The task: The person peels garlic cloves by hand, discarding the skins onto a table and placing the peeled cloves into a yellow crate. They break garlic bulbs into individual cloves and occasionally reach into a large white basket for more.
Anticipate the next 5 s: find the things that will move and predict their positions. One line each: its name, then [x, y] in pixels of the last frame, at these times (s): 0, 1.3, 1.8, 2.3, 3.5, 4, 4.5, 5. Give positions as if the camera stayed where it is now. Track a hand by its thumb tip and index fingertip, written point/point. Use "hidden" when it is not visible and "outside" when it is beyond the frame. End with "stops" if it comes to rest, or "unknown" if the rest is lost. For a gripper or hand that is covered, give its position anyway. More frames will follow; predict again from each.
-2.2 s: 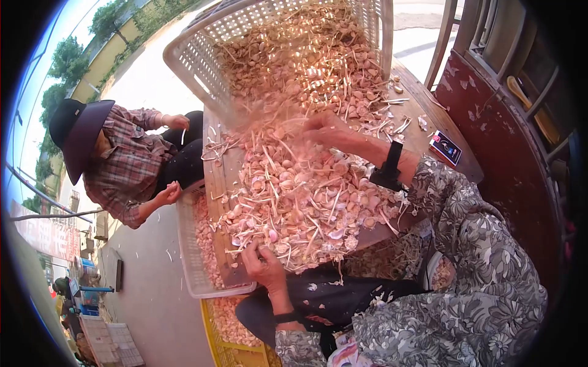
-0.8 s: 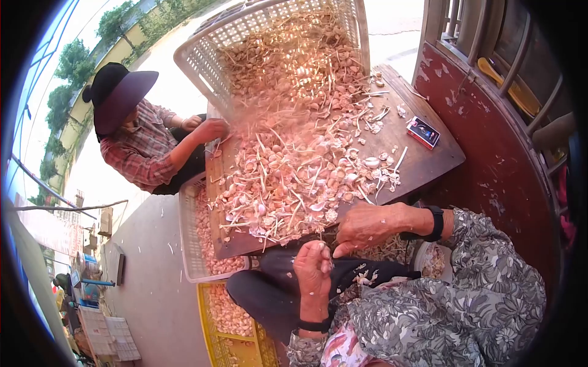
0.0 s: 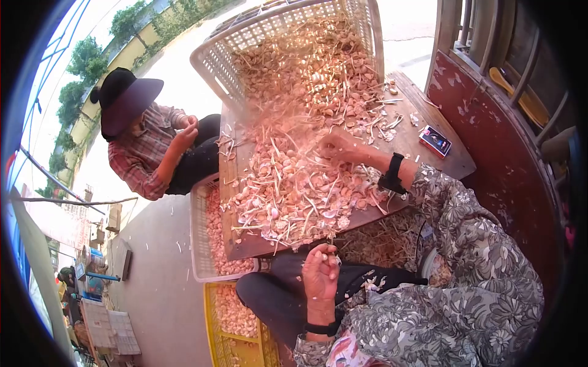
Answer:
handful of garlic cloves: [326, 258] hidden [350, 253] [331, 255] [328, 263] stops
left hand: [317, 254]/[324, 246] [339, 250]/[342, 251] [344, 251]/[347, 250] [319, 252]/[331, 243] [319, 254]/[328, 251] stops
right hand: [327, 155]/[330, 155] [355, 254]/[357, 246] [358, 254]/[363, 248] [337, 160]/[340, 157] [328, 236]/[320, 223] [321, 135]/[313, 125] [336, 112]/[333, 101] [336, 137]/[336, 133]

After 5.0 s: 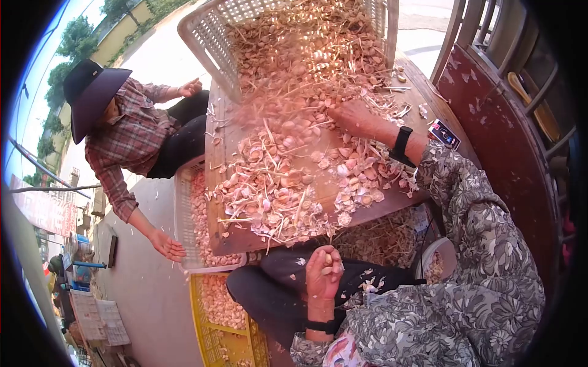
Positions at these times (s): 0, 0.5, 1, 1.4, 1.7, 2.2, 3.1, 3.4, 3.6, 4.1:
handful of garlic cloves: [329, 264] [330, 265] [336, 266] [341, 267] [324, 265] [289, 238] [286, 201] [287, 203] [290, 203] [308, 209]
left hand: [319, 252]/[330, 249] [323, 252]/[332, 248] [343, 258]/[347, 253] [345, 261]/[350, 256] [320, 257]/[325, 249] [276, 230]/[280, 215] [275, 192]/[280, 183] [277, 193]/[282, 184] [277, 190]/[289, 182] [302, 197]/[309, 191]
right hand: [339, 122]/[339, 117] [335, 129]/[334, 124] [345, 253]/[349, 249] [353, 254]/[358, 254] [377, 187]/[390, 182] [352, 133]/[353, 128] [278, 119]/[281, 108] [284, 113]/[286, 114] [300, 129]/[302, 130] [311, 205]/[318, 197]

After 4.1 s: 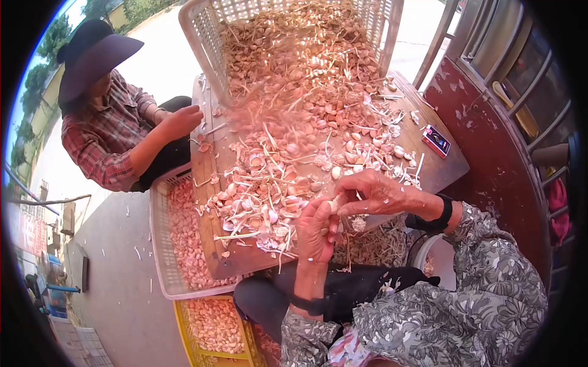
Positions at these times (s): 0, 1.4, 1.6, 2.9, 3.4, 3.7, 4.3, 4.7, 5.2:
handful of garlic cloves: [331, 216] [315, 222] [313, 223] [314, 221] [312, 216] [312, 217] [315, 218] [313, 218] [320, 226]
left hand: [325, 203]/[329, 197] [298, 208]/[310, 197] [299, 209]/[308, 198] [301, 208]/[309, 197] [296, 206]/[306, 195] [297, 207]/[306, 197] [298, 208]/[308, 193] [295, 208]/[306, 195] [297, 214]/[314, 206]
right hand: [342, 210]/[344, 202] [342, 146]/[338, 138] [354, 134]/[349, 130] [307, 134]/[308, 126] [329, 142]/[332, 136] [330, 117]/[334, 112] [323, 139]/[325, 141] [307, 132]/[310, 129] [308, 137]/[311, 132]

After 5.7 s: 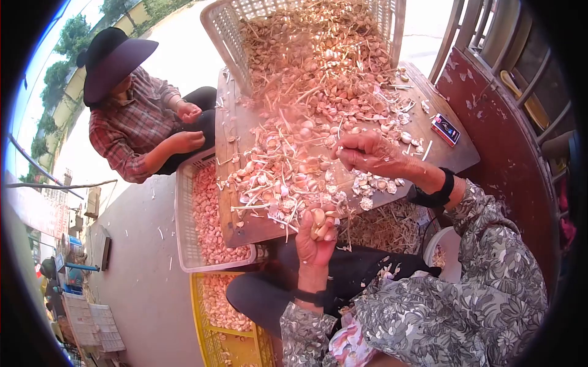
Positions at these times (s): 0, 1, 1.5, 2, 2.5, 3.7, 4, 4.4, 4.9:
handful of garlic cloves: [321, 225] [328, 267] [335, 263] [334, 272] [316, 296] [350, 304] stops
small peeled garlic clove: hidden [346, 261] [483, 209] hidden hidden hidden hidden hidden hidden
left hand: [303, 214]/[316, 205] [309, 259]/[318, 250] [322, 254]/[332, 243] [320, 266]/[328, 256] [324, 287]/[324, 278] [366, 295]/[363, 292] [366, 293]/[362, 287] [362, 293]/[361, 290] [361, 297]/[361, 291]
right hand: [339, 156]/[343, 162] [352, 256]/[357, 264] [489, 210]/[483, 217] [434, 238]/[435, 231] [340, 284]/[338, 280] [375, 291]/[377, 285] [374, 289]/[376, 282] [375, 294]/[374, 286] [368, 295]/[371, 288]

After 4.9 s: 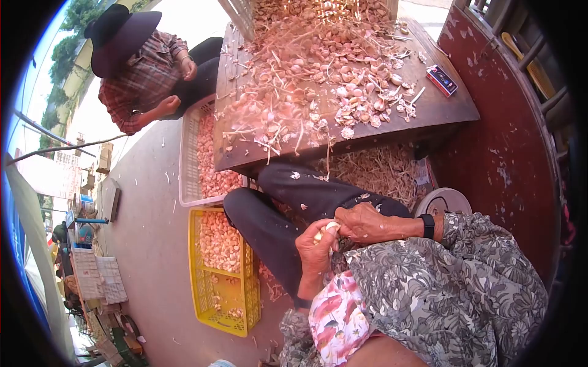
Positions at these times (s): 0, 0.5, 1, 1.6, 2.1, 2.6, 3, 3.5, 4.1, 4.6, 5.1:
handful of garlic cloves: [320, 236] [302, 234] [299, 229] [299, 223] [300, 230] [305, 239] [302, 241] [275, 247] [165, 320] hidden hidden
left hand: [334, 228]/[335, 222] [289, 228]/[302, 212] [285, 223]/[296, 207] [292, 221]/[297, 208] [292, 221]/[297, 209] [293, 227]/[299, 218] [297, 232]/[299, 224] [265, 245]/[267, 235] [155, 322]/[152, 314] [205, 267]/[192, 268] [188, 250]/[193, 244]
right hand: [344, 230]/[347, 223] [339, 215]/[337, 212] [312, 241]/[309, 231] [306, 246]/[300, 235] [300, 252]/[301, 244] [302, 234]/[299, 229] [299, 232]/[300, 226] [309, 225]/[317, 219] [308, 228]/[315, 223] [309, 228]/[318, 222] [327, 219]/[334, 212]

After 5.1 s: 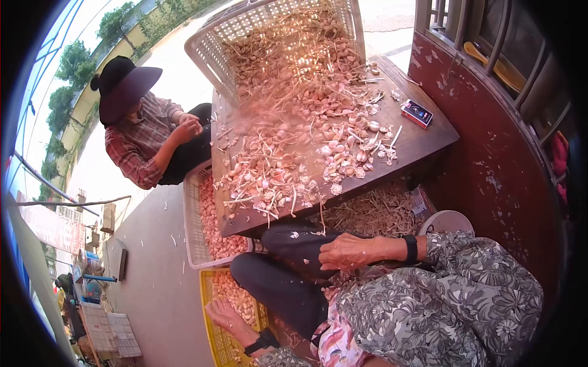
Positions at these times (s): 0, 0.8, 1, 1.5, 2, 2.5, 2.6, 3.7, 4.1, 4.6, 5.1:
large garlic clove: hidden hidden hidden [327, 196] [292, 255] [304, 265] [307, 264] [331, 270] [330, 272] [332, 260] [386, 335]
left hand: [205, 308]/[209, 302] [217, 313]/[218, 307] [216, 316]/[217, 309] [255, 281]/[253, 270] [301, 263]/[291, 255] [306, 270]/[301, 262] [309, 268]/[306, 261] [325, 265]/[332, 263] [320, 265]/[325, 259] [324, 263]/[321, 255] [306, 267]/[310, 258]
right hand: [328, 269]/[333, 261] [372, 116]/[374, 112] [377, 113]/[378, 110] [329, 192]/[324, 186] [299, 254]/[291, 247] [311, 266]/[310, 260] [315, 265]/[315, 260] [336, 268]/[336, 262] [347, 234]/[347, 242] [333, 259]/[329, 262] [393, 323]/[376, 325]

